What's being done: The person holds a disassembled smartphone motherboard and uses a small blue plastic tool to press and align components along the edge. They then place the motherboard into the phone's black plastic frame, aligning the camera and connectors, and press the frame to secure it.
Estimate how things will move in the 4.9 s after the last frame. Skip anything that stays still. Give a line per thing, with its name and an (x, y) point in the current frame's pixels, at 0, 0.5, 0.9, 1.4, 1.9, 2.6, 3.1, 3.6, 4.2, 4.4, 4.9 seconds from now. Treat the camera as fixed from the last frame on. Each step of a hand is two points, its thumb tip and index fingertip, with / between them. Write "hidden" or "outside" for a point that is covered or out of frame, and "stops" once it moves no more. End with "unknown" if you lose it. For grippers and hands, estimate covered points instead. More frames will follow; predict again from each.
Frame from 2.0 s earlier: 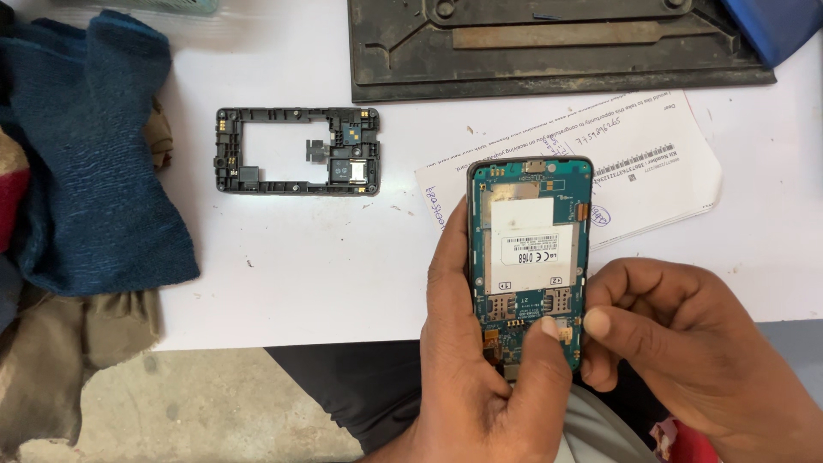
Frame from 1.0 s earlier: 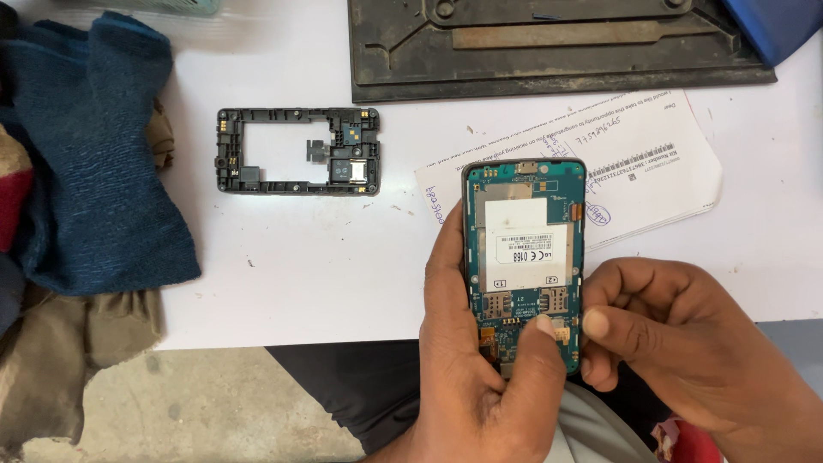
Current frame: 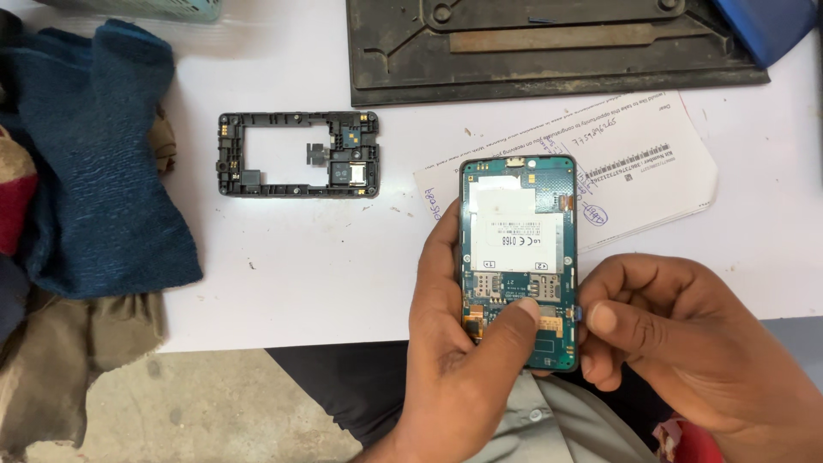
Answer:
opened smartphone with green motherboard: (518, 264) (518, 269) (541, 286) (547, 222) (502, 236) (468, 234) (478, 247) (486, 262) (500, 305) (501, 311) (503, 320)
thin blue plastic strip: (541, 22) (541, 22) (541, 22) (541, 22) (541, 22) (519, 29) (560, 98) (604, 171) (581, 238) (573, 242) (572, 248)
tiny blue plastic button: (577, 313) (573, 320) (563, 353) hidden hidden hidden hidden hidden hidden (440, 286) (441, 292)
left hand: (523, 309)/(478, 210) (516, 309)/(482, 214) (524, 328)/(524, 223) (427, 225)/(482, 190) (486, 254)/(491, 223) (452, 252)/(449, 216) (459, 267)/(461, 230) (462, 282)/(469, 241) (473, 328)/(481, 273) (477, 335)/(484, 275) (477, 344)/(486, 288)
right hand: (601, 300)/(588, 317) (605, 279)/(572, 300) (625, 231)/(582, 240) (614, 260)/(581, 240) (535, 297)/(515, 279) (526, 45)/(522, 21) (528, 36)/(537, 33) (614, 187)/(597, 170) (590, 243)/(564, 250) (592, 253)/(559, 245) (580, 265)/(555, 256)

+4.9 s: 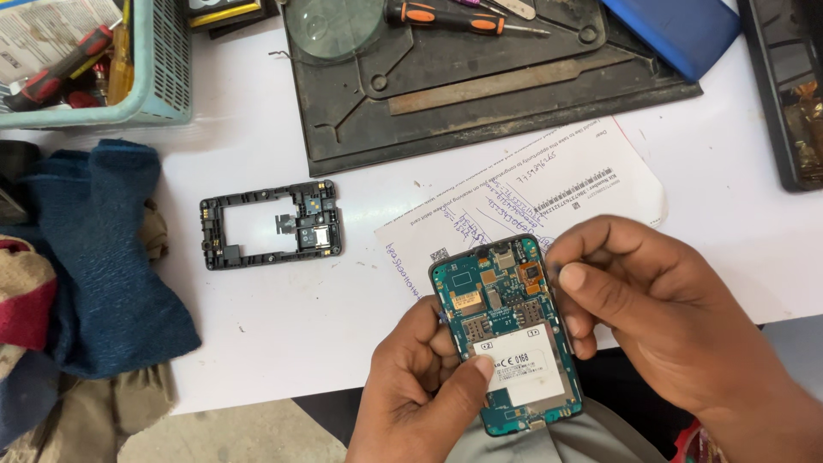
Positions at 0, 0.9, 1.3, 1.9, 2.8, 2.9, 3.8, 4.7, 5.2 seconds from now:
opened smartphone with green motherboard: (505, 334) (510, 343) (511, 350) (509, 340) (483, 303) (480, 301) (505, 311) (513, 322) (497, 321)
thin blue plastic strip: (559, 259) (558, 269) (557, 272) (573, 274) (536, 190) (546, 199) stops
tiny blue plastic button: (442, 314) (444, 321) (442, 325) (446, 319) hidden hidden hidden hidden (439, 272)
left hand: (481, 362)/(487, 304) (481, 368)/(489, 305) (477, 373)/(488, 311) (484, 367)/(490, 311) (460, 316)/(472, 273) (457, 311)/(469, 270) (485, 321)/(495, 277) (489, 331)/(505, 290) (467, 325)/(486, 284)
right hand: (576, 271)/(552, 264) (580, 273)/(557, 263) (577, 280)/(555, 264) (594, 256)/(572, 247) (549, 204)/(545, 186) (552, 199)/(545, 176) (540, 268)/(539, 227) (559, 241)/(546, 240) (605, 200)/(593, 180)

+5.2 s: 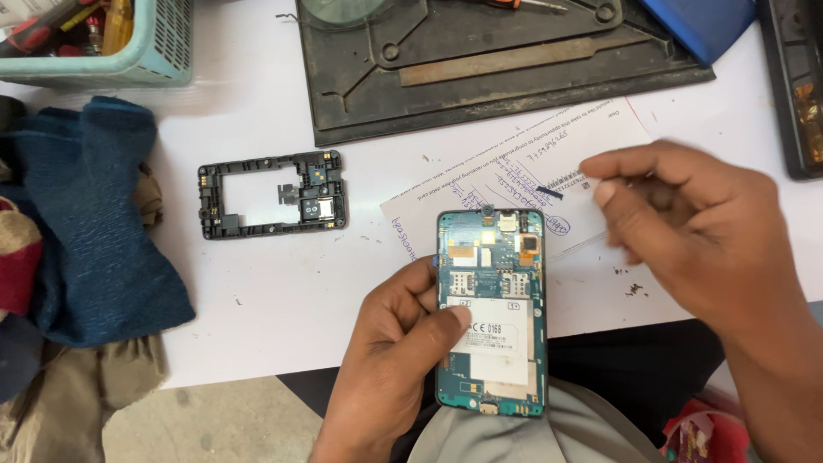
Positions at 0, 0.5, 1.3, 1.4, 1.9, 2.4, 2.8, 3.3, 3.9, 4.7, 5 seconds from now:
thin blue plastic strip: (549, 193) (543, 194) (590, 232) (593, 241) (592, 264) (589, 256) (551, 255) (547, 251) (545, 253) (548, 259) (552, 257)
tiny blue plastic button: (435, 261) (423, 259) (428, 265) (427, 268) (426, 274) (426, 275) (428, 277) (431, 278) (435, 280) (439, 285) (443, 284)
left hand: (461, 314)/(481, 274) (452, 310)/(470, 268) (460, 317)/(471, 272) (459, 319)/(473, 272) (457, 327)/(471, 280) (458, 328)/(469, 278) (462, 330)/(470, 280) (467, 331)/(467, 277) (467, 335)/(469, 277) (472, 338)/(477, 282) (475, 338)/(482, 278)
right hand: (602, 194)/(591, 174) (552, 212)/(553, 195) (619, 230)/(578, 218) (625, 237)/(581, 229) (618, 256)/(577, 255) (613, 257)/(577, 261) (574, 258)/(551, 239) (569, 252)/(549, 242) (566, 262)/(555, 243) (566, 270)/(557, 250) (570, 267)/(562, 253)

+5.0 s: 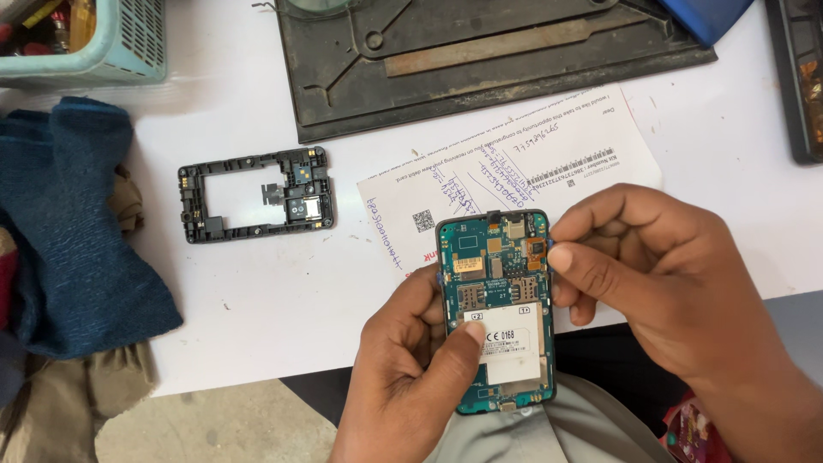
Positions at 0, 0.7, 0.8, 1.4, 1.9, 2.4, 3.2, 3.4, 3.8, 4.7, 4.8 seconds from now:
thin blue plastic strip: (550, 246) (557, 255) (557, 255) (559, 256) (562, 254) (565, 251) (564, 246) (581, 224) (581, 235) (592, 243) (582, 238)
left hand: (474, 331)/(480, 269) (477, 336)/(479, 267) (477, 335)/(479, 266) (481, 334)/(490, 273) (484, 335)/(489, 271) (490, 336)/(495, 272) (488, 331)/(489, 273) stops
right hand: (569, 255)/(561, 241) (591, 235)/(559, 243) (589, 238)/(558, 246) (579, 242)/(545, 252) (582, 239)/(549, 260) (585, 241)/(548, 264) (588, 236)/(553, 246) (602, 226)/(558, 225) (601, 239)/(567, 233) (616, 232)/(590, 246) (619, 234)/(592, 233)

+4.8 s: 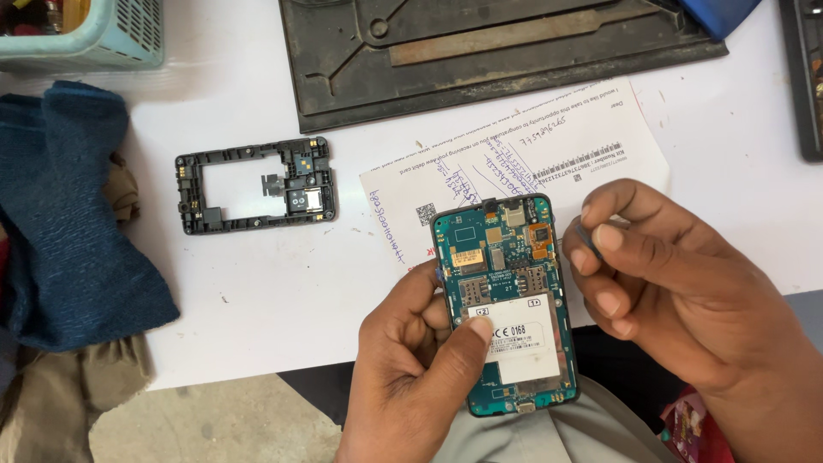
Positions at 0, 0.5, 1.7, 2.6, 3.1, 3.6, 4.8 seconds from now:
opened smartphone with green motherboard: (504, 305) (503, 305) (507, 310) (510, 310) (513, 311) (515, 311) (520, 317)
thin blue plastic strip: (583, 234) (576, 242) (569, 244) (563, 246) (570, 247) (570, 248) (578, 255)
tiny blue plastic button: (440, 275) (437, 276) (445, 278) (449, 278) (453, 279) (456, 282) (459, 284)
left hand: (480, 326)/(480, 267) (476, 328)/(478, 269) (484, 334)/(488, 278) (486, 332)/(489, 275) (491, 334)/(496, 273) (493, 334)/(502, 275) (495, 336)/(503, 277)
right hand: (620, 230)/(593, 229) (625, 232)/(579, 241) (598, 235)/(571, 233) (582, 246)/(573, 231) (595, 251)/(579, 227) (593, 252)/(578, 229) (600, 237)/(576, 241)

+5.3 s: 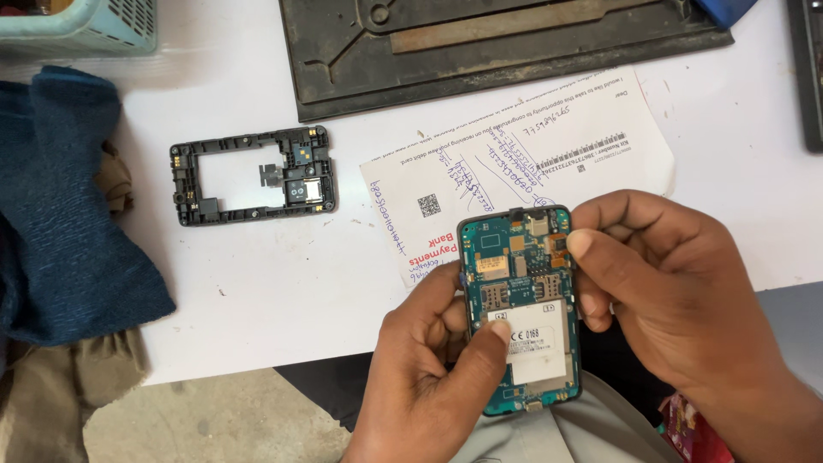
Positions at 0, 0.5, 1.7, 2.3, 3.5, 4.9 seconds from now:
opened smartphone with green motherboard: (519, 310) (513, 300) (514, 294) (510, 273) (446, 222) (305, 266)
black plastic phone frame: (253, 176) (253, 176) (253, 176) (253, 176) (253, 176) (395, 62)
tiny blue plastic button: (462, 279) (450, 266) (452, 261) (447, 246) hidden hidden
left hand: (497, 329)/(506, 270) (488, 319)/(495, 258) (491, 312)/(497, 255) (485, 291)/(492, 240) (420, 240)/(424, 198) (282, 300)/(275, 241)
right hand: (585, 240)/(570, 235) (601, 222)/(574, 226) (588, 232)/(566, 236) (597, 236)/(555, 230) (513, 85)/outside (496, 145)/(484, 10)

